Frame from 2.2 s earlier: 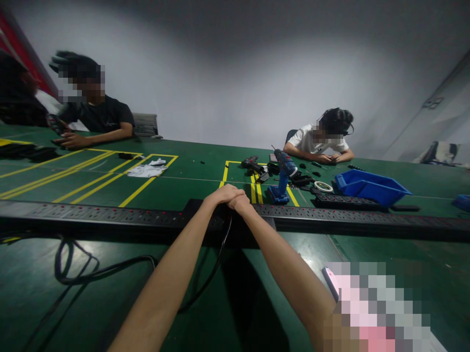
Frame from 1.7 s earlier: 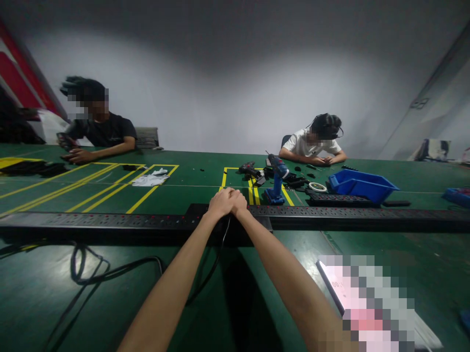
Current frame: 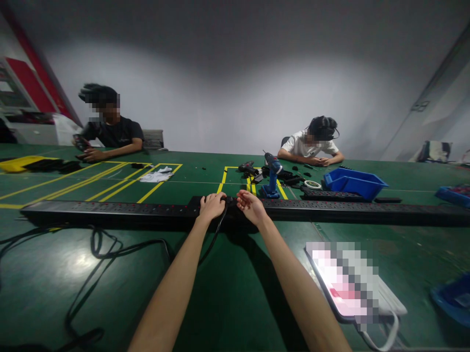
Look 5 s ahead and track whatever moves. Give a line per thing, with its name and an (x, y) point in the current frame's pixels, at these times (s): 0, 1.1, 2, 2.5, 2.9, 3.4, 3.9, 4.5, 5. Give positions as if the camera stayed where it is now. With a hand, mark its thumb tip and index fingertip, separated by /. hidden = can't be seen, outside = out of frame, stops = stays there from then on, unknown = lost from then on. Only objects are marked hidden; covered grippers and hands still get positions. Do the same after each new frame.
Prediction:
right hand: (243, 195)/(242, 192) (242, 195)/(242, 192) (227, 204)/(230, 198) (226, 203)/(229, 197) (226, 204)/(228, 197) (226, 200)/(228, 196) (224, 195)/(226, 198) (225, 198)/(228, 195) (225, 199)/(227, 193)

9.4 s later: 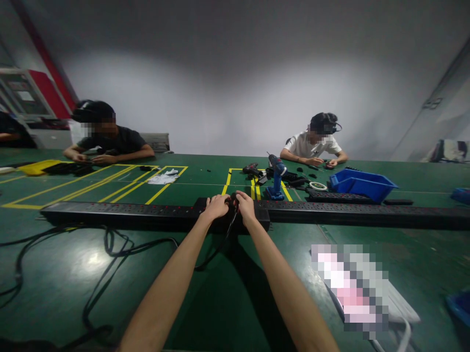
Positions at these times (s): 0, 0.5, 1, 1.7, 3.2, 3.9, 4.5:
black power plug with cord: (234, 200) (236, 204) (234, 219) (225, 229) (228, 232) stops
left hand: (228, 203)/(231, 199) (227, 203)/(231, 199) (227, 203)/(231, 200) (227, 202)/(231, 199) (234, 197)/(232, 199) (233, 196)/(229, 200) (225, 197)/(220, 201)
right hand: (237, 193)/(236, 191) (240, 198)/(236, 198) (233, 218)/(231, 212) (225, 231)/(221, 225) (287, 206)/(289, 201) (284, 205)/(287, 202) (277, 205)/(280, 201)

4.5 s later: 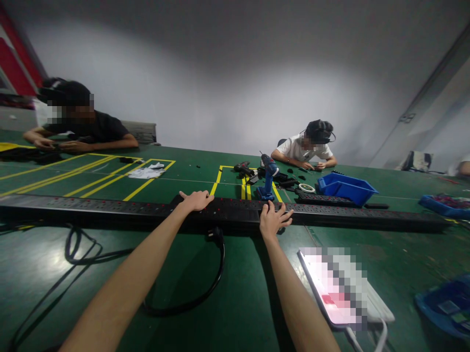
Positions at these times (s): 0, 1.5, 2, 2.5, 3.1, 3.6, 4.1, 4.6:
black power plug with cord: (216, 234) (216, 228) (219, 235) (218, 231) (217, 194) (218, 197) stops
left hand: (214, 195)/(209, 200) (214, 227)/(219, 221) (217, 239)/(227, 230) (215, 237)/(224, 231) (221, 198)/(224, 190) stops

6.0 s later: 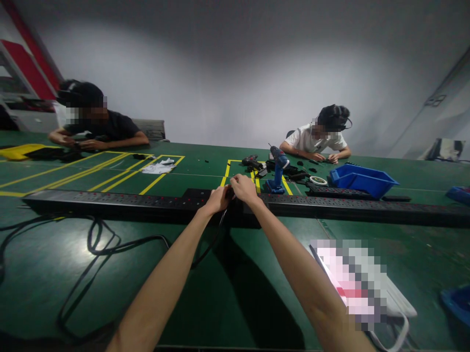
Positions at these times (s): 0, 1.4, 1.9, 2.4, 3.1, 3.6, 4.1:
left hand: (234, 196)/(235, 189) (235, 173)/(231, 178) (246, 184)/(241, 188) (231, 176)/(233, 178) (229, 196)/(234, 189) (229, 196)/(232, 191) (229, 197)/(232, 192)

